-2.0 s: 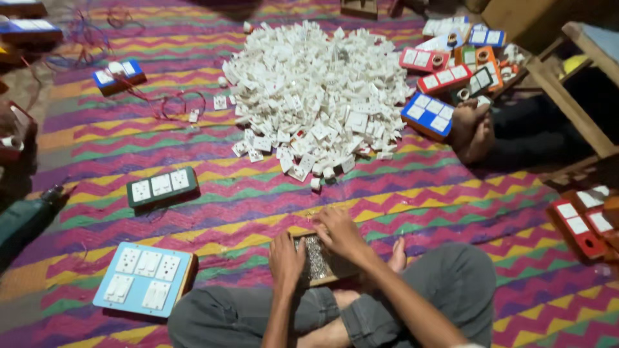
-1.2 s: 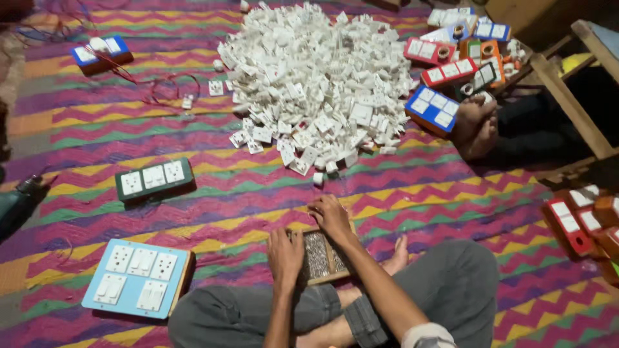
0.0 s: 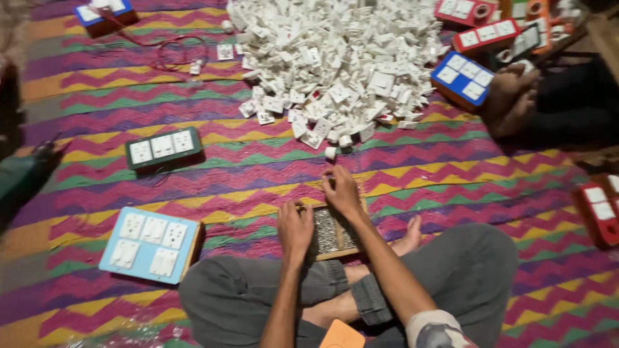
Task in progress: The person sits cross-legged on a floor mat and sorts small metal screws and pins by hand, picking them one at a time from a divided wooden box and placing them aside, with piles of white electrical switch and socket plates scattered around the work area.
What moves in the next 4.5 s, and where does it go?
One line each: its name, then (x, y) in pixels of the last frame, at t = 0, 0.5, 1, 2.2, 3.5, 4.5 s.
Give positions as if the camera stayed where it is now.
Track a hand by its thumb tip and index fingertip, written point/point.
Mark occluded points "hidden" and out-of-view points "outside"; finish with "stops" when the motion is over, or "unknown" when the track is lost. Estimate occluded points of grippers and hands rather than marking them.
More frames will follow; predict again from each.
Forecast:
left hand: (310, 206)/(300, 205) (337, 211)/(339, 204) (335, 220)/(333, 211) (336, 216)/(336, 220) (332, 215)/(338, 222) (329, 214)/(332, 222)
right hand: (324, 176)/(326, 172) (343, 213)/(344, 207) (340, 218)/(338, 214) (346, 219)/(346, 213) (342, 222)/(345, 218) (338, 221)/(340, 217)

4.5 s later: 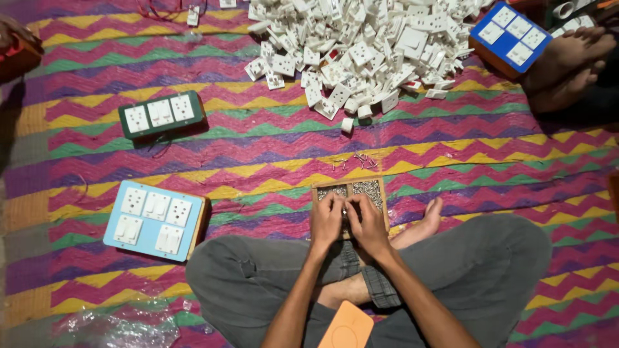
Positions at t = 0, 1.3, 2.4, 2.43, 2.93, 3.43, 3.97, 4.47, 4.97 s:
left hand: (339, 196)/(341, 203) (336, 190)/(334, 196) (340, 190)/(335, 200) (340, 190)/(335, 199) (336, 187)/(334, 194) (340, 191)/(341, 194) (337, 182)/(339, 194) (334, 170)/(333, 169) (297, 154)/(301, 158)

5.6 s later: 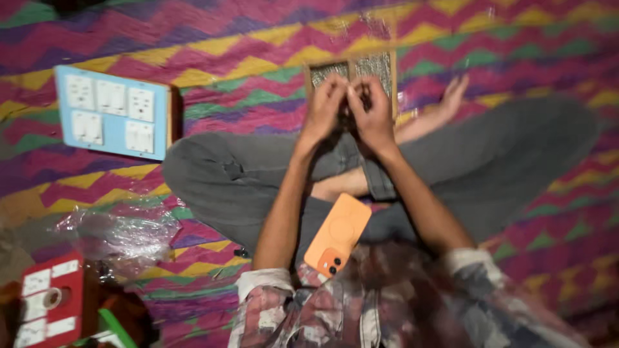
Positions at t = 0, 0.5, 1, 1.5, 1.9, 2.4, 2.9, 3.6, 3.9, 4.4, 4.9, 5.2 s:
left hand: (349, 78)/(352, 88) (336, 75)/(334, 97) (330, 76)/(334, 104) (327, 78)/(329, 108) (302, 69)/(310, 94) (340, 88)/(337, 92) (362, 101)/(360, 100) (357, 90)/(355, 100) (356, 83)/(349, 87) (359, 93)/(354, 80) (361, 96)/(359, 86) (361, 94)/(360, 85)
right hand: (350, 91)/(354, 88) (343, 95)/(348, 87) (339, 98)/(345, 90) (337, 97)/(343, 88) (344, 94)/(352, 78) (390, 93)/(391, 81) (371, 104)/(371, 95) (365, 99)/(369, 89) (370, 93)/(377, 82) (374, 86)/(375, 72) (372, 89)/(373, 83) (372, 88)/(372, 80)

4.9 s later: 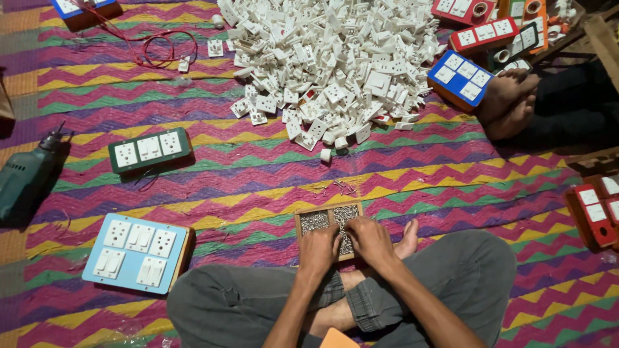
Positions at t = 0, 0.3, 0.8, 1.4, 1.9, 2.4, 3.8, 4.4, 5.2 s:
left hand: (341, 237)/(338, 229) (340, 235)/(339, 228) (341, 236)/(340, 228) (341, 237)/(340, 229) (342, 238)/(339, 228) (341, 236)/(341, 228) (333, 229)/(323, 218) (336, 228)/(328, 215) (299, 215)/(281, 210)
right hand: (349, 231)/(349, 227) (348, 230)/(348, 225) (345, 232)/(345, 225) (343, 233)/(346, 229) (344, 229)/(346, 225) (342, 232)/(345, 227) (338, 228)/(350, 204) (336, 224)/(344, 196) (329, 212)/(347, 187)

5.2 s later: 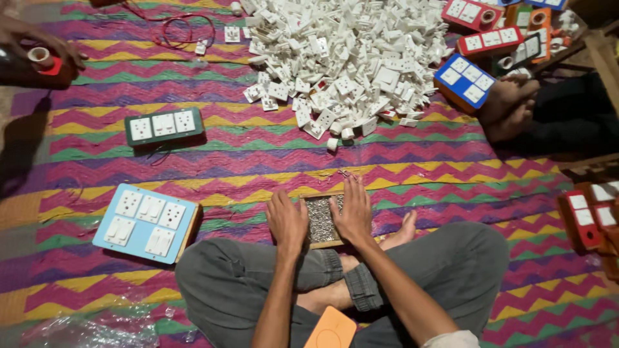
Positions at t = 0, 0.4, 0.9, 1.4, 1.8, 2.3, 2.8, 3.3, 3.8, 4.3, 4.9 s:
divided wooden box of screws: (329, 220) (332, 219) (330, 220) (330, 217) (327, 215) (323, 208) stops
left hand: (301, 199)/(285, 193) (307, 208)/(295, 214) (307, 210)/(299, 219) (304, 207)/(297, 210) (300, 207)/(293, 212) (297, 203)/(291, 214) (299, 209)/(288, 209) (297, 200)/(282, 199) (296, 198)/(285, 198) (292, 197)/(281, 197) (291, 196)/(280, 196)
right hand: (330, 198)/(348, 176) (339, 197)/(358, 175) (333, 203)/(357, 185) (340, 198)/(362, 181) (346, 199)/(359, 186) (326, 194)/(349, 174) (343, 180)/(360, 157) (327, 181)/(340, 161) (345, 169)/(341, 158) (328, 215)/(338, 200) (336, 220)/(336, 214)

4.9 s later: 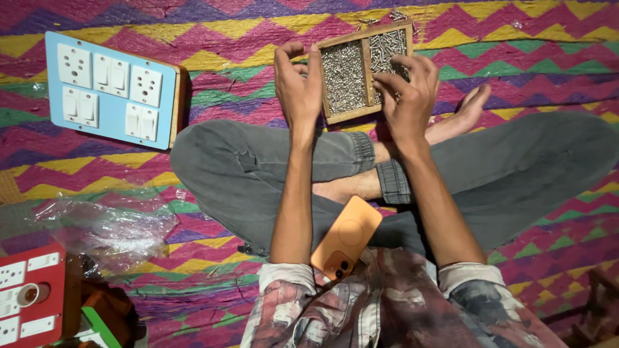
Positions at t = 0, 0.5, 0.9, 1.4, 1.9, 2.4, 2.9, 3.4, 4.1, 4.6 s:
divided wooden box of screws: (366, 72) (364, 66) (364, 50) (362, 47) (365, 41) (356, 52) (359, 51) (359, 47) (351, 61) (352, 64)
left hand: (316, 47)/(299, 45) (316, 30)/(306, 34) (315, 21)/(300, 22) (315, 20)/(302, 21) (317, 5)/(328, 7) (316, 12)/(319, 19) (320, 8)/(321, 18) (320, 15)/(323, 24) (307, 25)/(311, 39) (309, 27)/(312, 35)
right hand: (375, 85)/(378, 76) (376, 67)/(398, 34) (372, 55)/(405, 15) (369, 52)/(404, 10) (370, 49)/(402, 7) (347, 32)/outside (344, 34)/outside (360, 30)/outside (360, 36)/outside (350, 49)/outside

